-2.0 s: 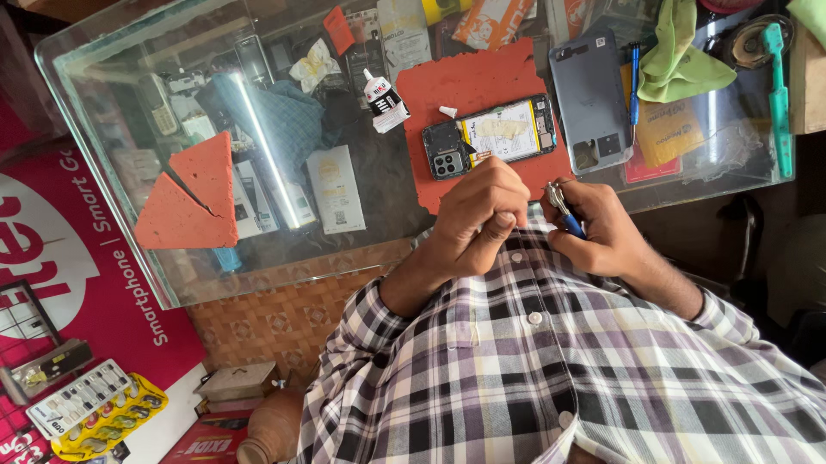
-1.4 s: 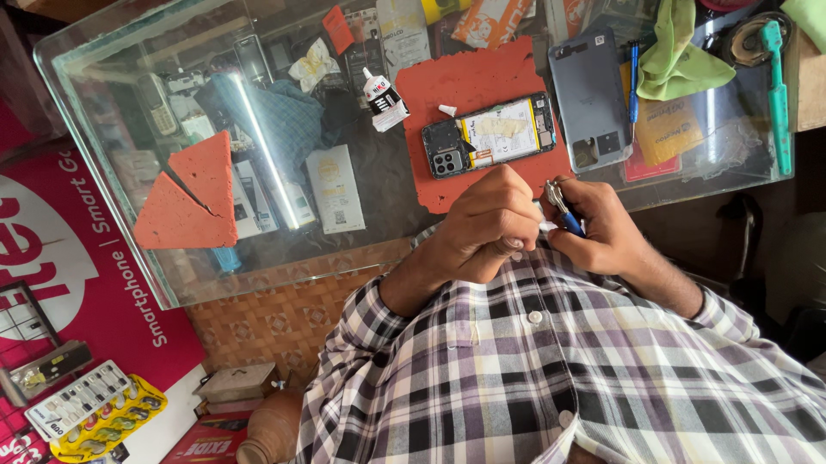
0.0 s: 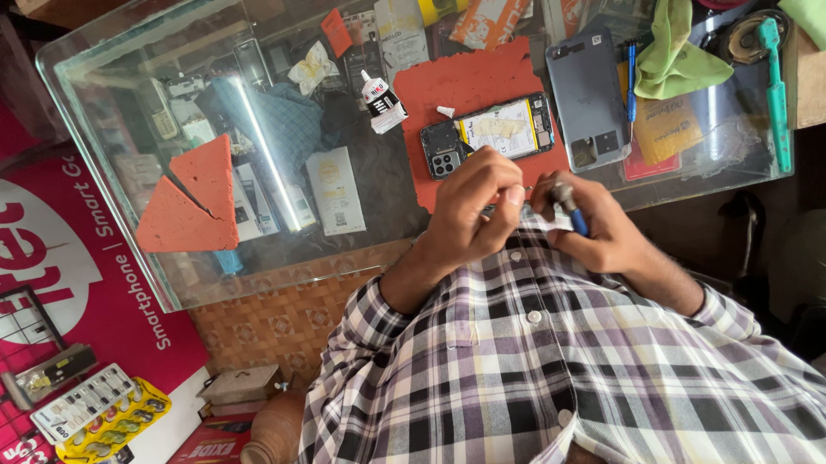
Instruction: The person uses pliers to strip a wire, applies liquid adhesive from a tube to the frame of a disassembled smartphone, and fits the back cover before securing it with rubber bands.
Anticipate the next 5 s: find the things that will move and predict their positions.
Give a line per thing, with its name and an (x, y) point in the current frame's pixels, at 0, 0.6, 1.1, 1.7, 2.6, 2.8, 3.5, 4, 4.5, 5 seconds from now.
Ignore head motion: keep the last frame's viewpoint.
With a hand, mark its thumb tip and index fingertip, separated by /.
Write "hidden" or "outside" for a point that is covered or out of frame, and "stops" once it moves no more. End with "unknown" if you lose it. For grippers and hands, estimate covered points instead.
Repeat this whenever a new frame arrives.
blue-handled pliers: (570, 208) (606, 194) (610, 197) (608, 197) (619, 178) (614, 168) (593, 149) (555, 185) (568, 195) (565, 191)
short thin red wire: hidden (536, 197) (537, 194) (546, 193) (559, 197) (550, 183) (539, 159) (527, 158) (537, 169) (537, 167)
left hand: (518, 184)/(516, 189) (527, 190)/(523, 196) (518, 183)/(530, 183) (542, 199)/(539, 189) (551, 205)/(548, 195) (542, 192)/(545, 174) (535, 164)/(528, 155) (520, 171)/(511, 148) (530, 174)/(522, 156) (530, 170)/(517, 149)
right hand: (559, 236)/(544, 212) (552, 203)/(570, 188) (558, 197)/(576, 183) (557, 198)/(574, 183) (556, 197)/(583, 184) (552, 185)/(576, 173) (539, 166)/(563, 156) (545, 203)/(553, 148) (563, 206)/(574, 161) (559, 203)/(568, 157)

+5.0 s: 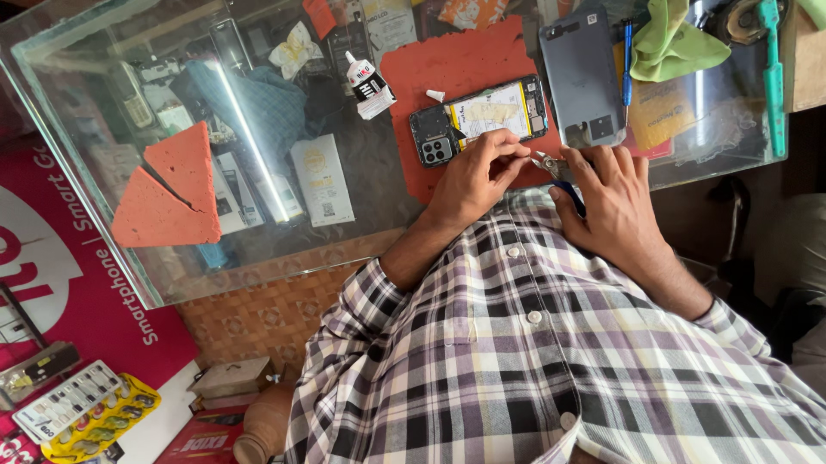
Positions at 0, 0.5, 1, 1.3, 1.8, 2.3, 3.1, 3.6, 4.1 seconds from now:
blue-handled pliers: (561, 183) (557, 180) (546, 185) (547, 182) (547, 187) (545, 179) (539, 179) (536, 176) (544, 188)
left hand: (525, 161)/(513, 139) (523, 162)/(511, 140) (515, 163)/(514, 156) (522, 172)/(521, 174) (535, 174)/(528, 186) (527, 172)/(525, 176) (532, 166)/(524, 178) (513, 161)/(502, 166) (524, 174)/(526, 164)
right hand: (555, 195)/(564, 147) (551, 190)/(562, 154) (540, 195)/(548, 155) (544, 191)/(553, 153) (545, 197)/(553, 161) (541, 191)/(553, 149) (536, 193)/(545, 153) stops

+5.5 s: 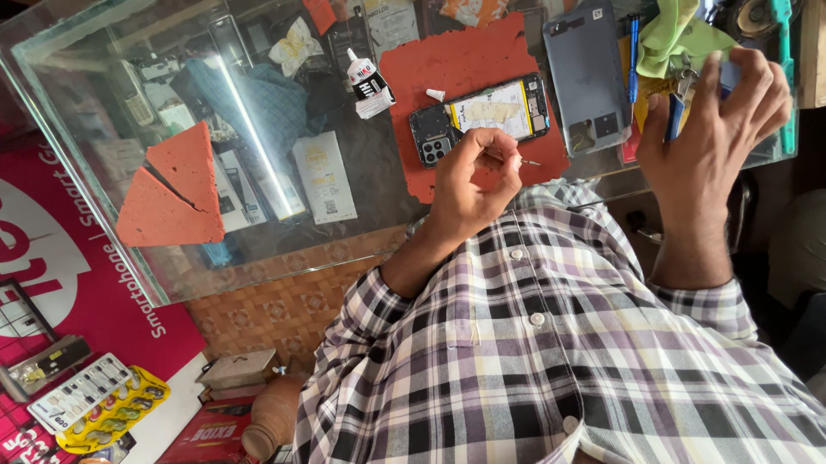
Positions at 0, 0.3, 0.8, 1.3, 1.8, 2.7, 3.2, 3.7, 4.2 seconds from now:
blue-handled pliers: (685, 93) (701, 98) stops
short thin red wire: (529, 162) (533, 177) (526, 168) (494, 167) stops
left hand: (518, 160)/(510, 148) (522, 174)/(508, 159) (512, 174)/(492, 175) (485, 168)/(492, 160) (494, 155)/(494, 143) (431, 155)/(437, 131) (510, 230)/(524, 234) (411, 112)/(406, 116) (394, 83)/(368, 76)
right hand: (665, 115)/(700, 83) (539, 186)/(551, 165) (555, 167)/(569, 159) (574, 155)/(582, 150) (574, 136)/(570, 132) (566, 136)/(564, 132) (573, 144)/(572, 140) (580, 143)/(577, 135) (569, 147)/(565, 147)

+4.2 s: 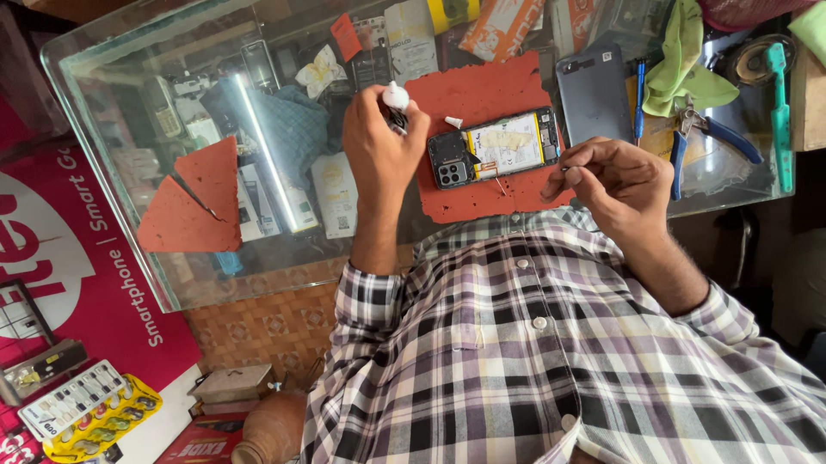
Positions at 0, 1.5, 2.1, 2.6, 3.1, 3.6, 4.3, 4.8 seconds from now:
black and white adhesive tube: (395, 108) (501, 209) (510, 208) (511, 202) (539, 191) (536, 152) (577, 137) (536, 150)
left hand: (413, 102)/(390, 94) (514, 194)/(488, 198) (524, 187)/(502, 194) (526, 188)/(505, 192) (553, 185)/(532, 181) (566, 148)/(540, 146) (541, 208)/(554, 140) (531, 128)/(538, 116)
right hand: (574, 166)/(570, 166) (531, 215)/(538, 208) (544, 210)/(555, 202) (540, 202)/(550, 199) (556, 192)/(569, 183) (575, 181)/(585, 155) (586, 132)/(594, 106) (545, 132)/(543, 123)

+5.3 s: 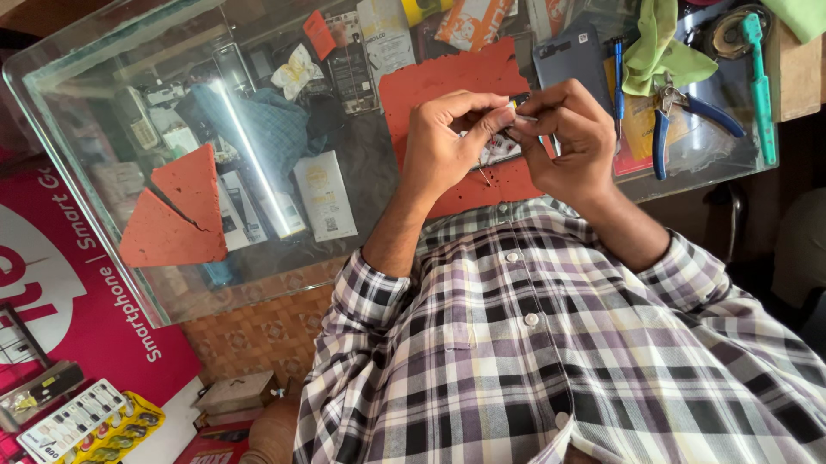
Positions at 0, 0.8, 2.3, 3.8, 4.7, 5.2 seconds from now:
black and white adhesive tube: (506, 139) (547, 115) (457, 109) (457, 112) (459, 132) (461, 146)
small white tube cap: (430, 118) (430, 118) (384, 124) (384, 127) stops
left hand: (509, 115)/(507, 101) (420, 99)/(419, 75) (374, 131)/(376, 123) stops
right hand: (516, 131)/(526, 130) (543, 124)/(548, 107) (456, 107)/(465, 99) (482, 113)/(469, 104) (486, 133)/(466, 125) (490, 148)/(471, 141)

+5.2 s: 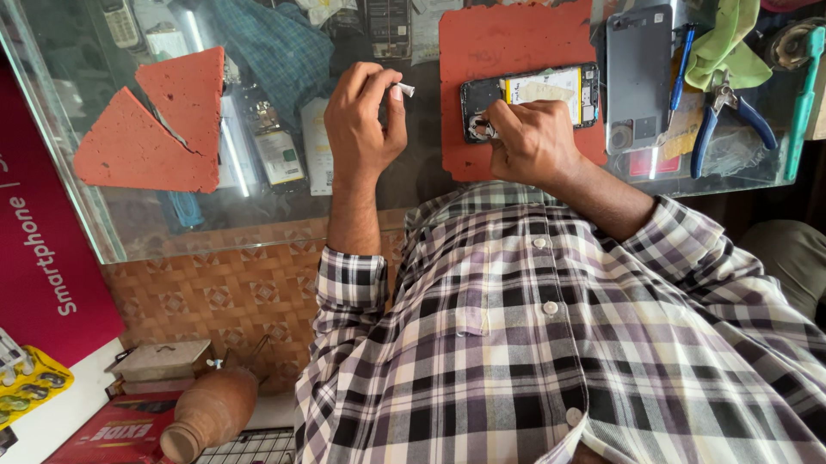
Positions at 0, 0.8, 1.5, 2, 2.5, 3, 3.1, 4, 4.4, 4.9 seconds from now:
black and white adhesive tube: (483, 126) (491, 143) (542, 146) (553, 115) (489, 94) (482, 82) (485, 80) (508, 72) (524, 72) (560, 65)
left hand: (395, 87)/(396, 79) (393, 85)/(395, 75) (446, 91)/(453, 64) (461, 116)/(452, 101) (485, 113)/(476, 46) (470, 98)/(472, 68) (469, 92)/(472, 64) (493, 93)/(497, 58) (507, 94)/(511, 56) (535, 86)/(536, 47)
right hand: (513, 134)/(496, 122) (519, 152)/(503, 143) (534, 152)/(535, 129) (537, 110)/(549, 108) (484, 97)/(494, 83) (499, 94)/(487, 70) (500, 92)/(487, 68) (500, 87)/(500, 61) (517, 86)/(518, 64) (561, 79)/(551, 57)

